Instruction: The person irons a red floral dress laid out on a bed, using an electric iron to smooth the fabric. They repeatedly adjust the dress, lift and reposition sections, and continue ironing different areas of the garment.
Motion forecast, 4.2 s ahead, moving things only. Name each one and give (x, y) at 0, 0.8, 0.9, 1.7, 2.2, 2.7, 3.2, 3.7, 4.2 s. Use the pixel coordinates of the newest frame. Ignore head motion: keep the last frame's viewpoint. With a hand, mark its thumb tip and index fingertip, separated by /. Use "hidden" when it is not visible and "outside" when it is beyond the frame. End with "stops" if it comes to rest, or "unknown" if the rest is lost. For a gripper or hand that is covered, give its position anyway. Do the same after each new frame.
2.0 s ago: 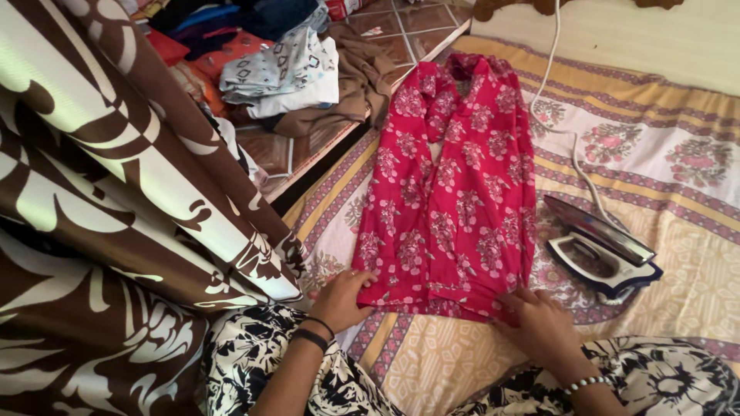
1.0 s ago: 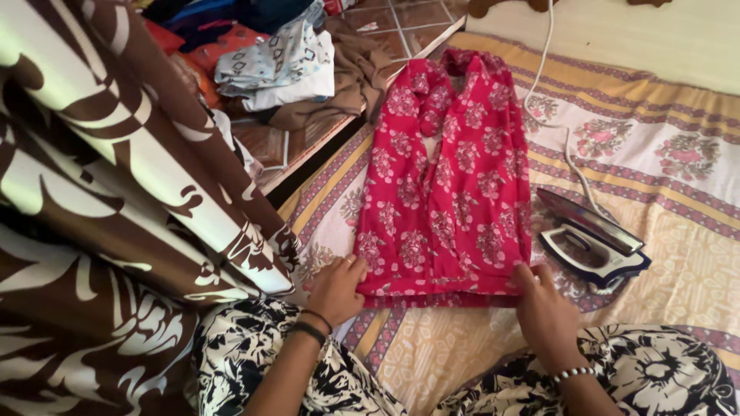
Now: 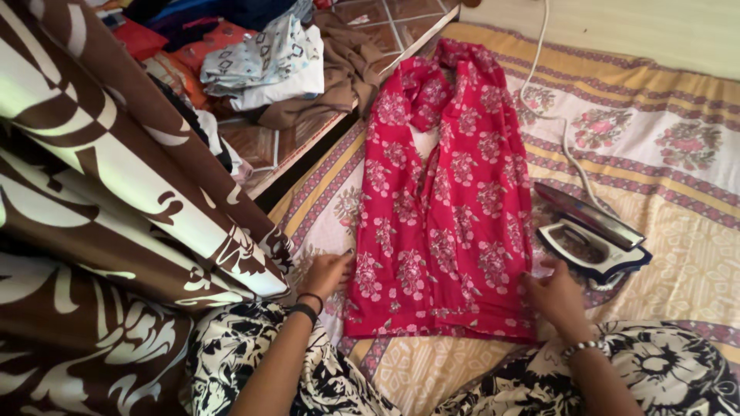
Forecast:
red floral dress: (444, 194) (443, 191) (442, 192) (436, 193) (437, 193) (426, 188) (418, 192) (409, 192) (408, 197)
electric iron: (591, 235) (591, 235) (591, 235) (594, 217) (457, 300) (429, 298) (403, 290) (383, 282) (383, 270)
left hand: (350, 256)/(351, 265) (356, 291)/(350, 266) (354, 289)/(345, 267) (357, 294)/(345, 269) (350, 290)/(338, 265) (341, 288)/(334, 263) (336, 277)/(330, 259) (329, 270)/(326, 252) (333, 258)/(324, 250)
right hand: (522, 277)/(543, 268) (523, 293)/(530, 277) (526, 289)/(534, 270) (592, 237)/(600, 224) (458, 297)/(465, 279) (411, 294)/(441, 292) (386, 283)/(413, 279) (369, 276)/(388, 264) (368, 263)/(389, 259)

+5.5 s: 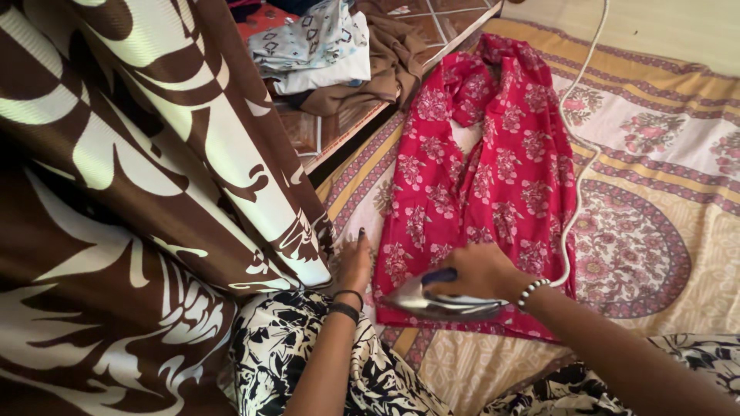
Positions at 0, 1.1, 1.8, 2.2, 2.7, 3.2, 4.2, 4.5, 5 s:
electric iron: (445, 297) (429, 313) (484, 270) (512, 305) (532, 303) (547, 290) (560, 308) (558, 312) (539, 314)
left hand: (363, 236)/(367, 250) (352, 233)/(364, 243) (387, 272)/(379, 250) (380, 275)/(381, 251) (414, 268)/(417, 252) (473, 321)/(484, 315) (477, 331)/(491, 334) (467, 322)/(462, 318) (450, 307)/(445, 305)
right hand: (428, 287)/(437, 274) (409, 308)/(429, 294) (470, 260)/(497, 255) (500, 306)/(511, 285) (526, 302)/(535, 281) (537, 276)/(568, 287) (555, 307)/(573, 307) (547, 309)/(564, 305) (531, 311)/(554, 309)

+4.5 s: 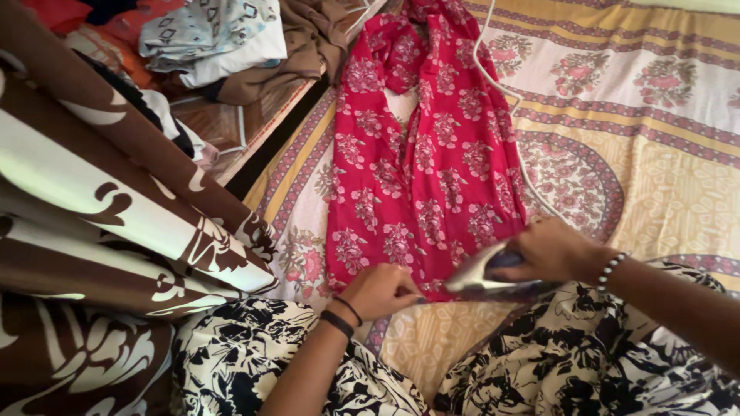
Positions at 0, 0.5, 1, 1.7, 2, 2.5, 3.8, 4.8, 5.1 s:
red floral dress: (424, 154) (429, 154) (424, 157) (424, 157) (424, 157) (424, 157) (407, 151) stops
electric iron: (504, 272) (486, 276) (460, 273) (413, 274) (398, 251) (381, 244) (379, 238) (376, 267) (370, 232)
left hand: (417, 297)/(413, 294) (401, 285)/(397, 283) (354, 249)/(350, 247) (337, 248)/(337, 224) (324, 250)/(332, 224) (320, 234)/(322, 222) (326, 234)/(308, 216) (305, 217)/(321, 215) (303, 222)/(315, 221)
right hand: (491, 270)/(511, 263) (476, 276)/(501, 269) (443, 271)/(477, 271) (392, 269)/(434, 273) (376, 240)/(419, 246) (359, 239)/(398, 241) (360, 226)/(395, 234) (355, 259)/(388, 256) (344, 218)/(385, 226)

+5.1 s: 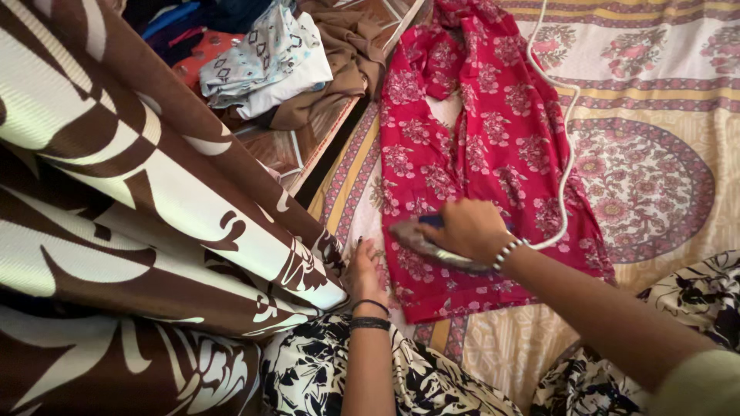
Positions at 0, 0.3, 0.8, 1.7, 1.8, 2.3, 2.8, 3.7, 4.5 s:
electric iron: (445, 243) (456, 305) (442, 263) (470, 264) (471, 266) (475, 293) (466, 292) (455, 270) (463, 262)
left hand: (365, 240)/(373, 238) (370, 237)/(377, 234) (357, 245)/(363, 242) (410, 300)/(384, 277) (411, 312)/(384, 279) (402, 325)/(389, 308) (403, 329)/(388, 315) (378, 263)/(373, 255) (393, 257)/(381, 252)
right hand: (418, 231)/(458, 235) (436, 304)/(458, 291) (418, 260)/(444, 257) (447, 252)/(490, 256) (448, 253)/(493, 258) (454, 291)/(477, 275) (443, 288)/(477, 278) (433, 275)/(468, 262) (448, 263)/(477, 251)

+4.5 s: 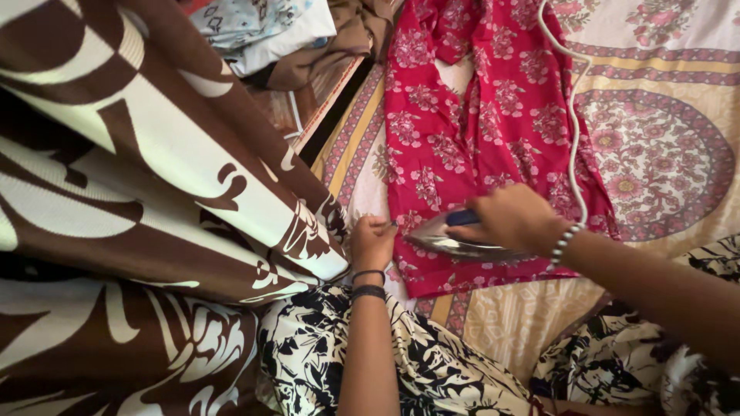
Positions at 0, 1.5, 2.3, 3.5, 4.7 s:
electric iron: (468, 232) (514, 200) (518, 208) (489, 198) (455, 157)
left hand: (393, 228)/(381, 223) (401, 184)/(402, 190) (388, 187)/(383, 185) (384, 192)/(384, 189) (383, 179)/(383, 180)
right hand: (453, 232)/(483, 222) (512, 197)/(515, 195) (515, 217)/(513, 210) (481, 199)/(493, 194) (443, 163)/(446, 141)

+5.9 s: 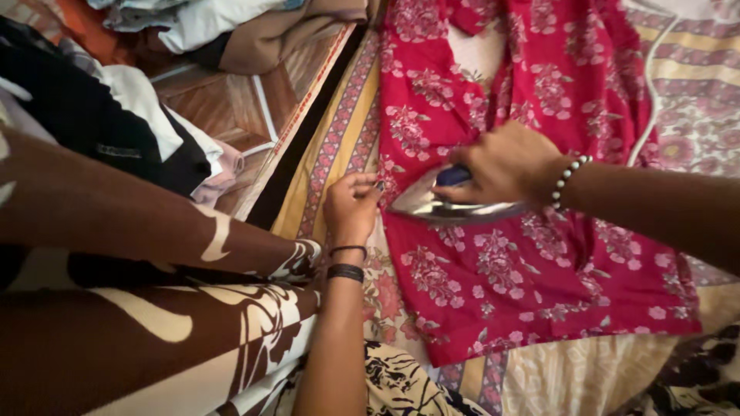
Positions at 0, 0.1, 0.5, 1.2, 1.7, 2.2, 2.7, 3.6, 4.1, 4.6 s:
electric iron: (462, 193) (456, 185) (444, 145) (480, 247) (471, 236) (442, 138) (475, 216) (507, 231) (505, 195) (561, 250)
left hand: (375, 191)/(374, 179) (372, 191)/(371, 178) (366, 189)/(364, 186) (364, 194)/(365, 189) (362, 189)/(362, 189) (366, 175)/(363, 170) (360, 198)/(360, 193) (391, 225)/(377, 212) (387, 227)/(374, 215) (386, 222)/(378, 219)
right hand: (440, 196)/(466, 175) (434, 184)/(469, 166) (415, 131)/(471, 132) (451, 249)/(481, 243) (446, 238)/(484, 222) (414, 117)/(473, 128) (444, 201)/(493, 208) (489, 229)/(517, 208) (482, 191)/(522, 184) (550, 269)/(574, 244)

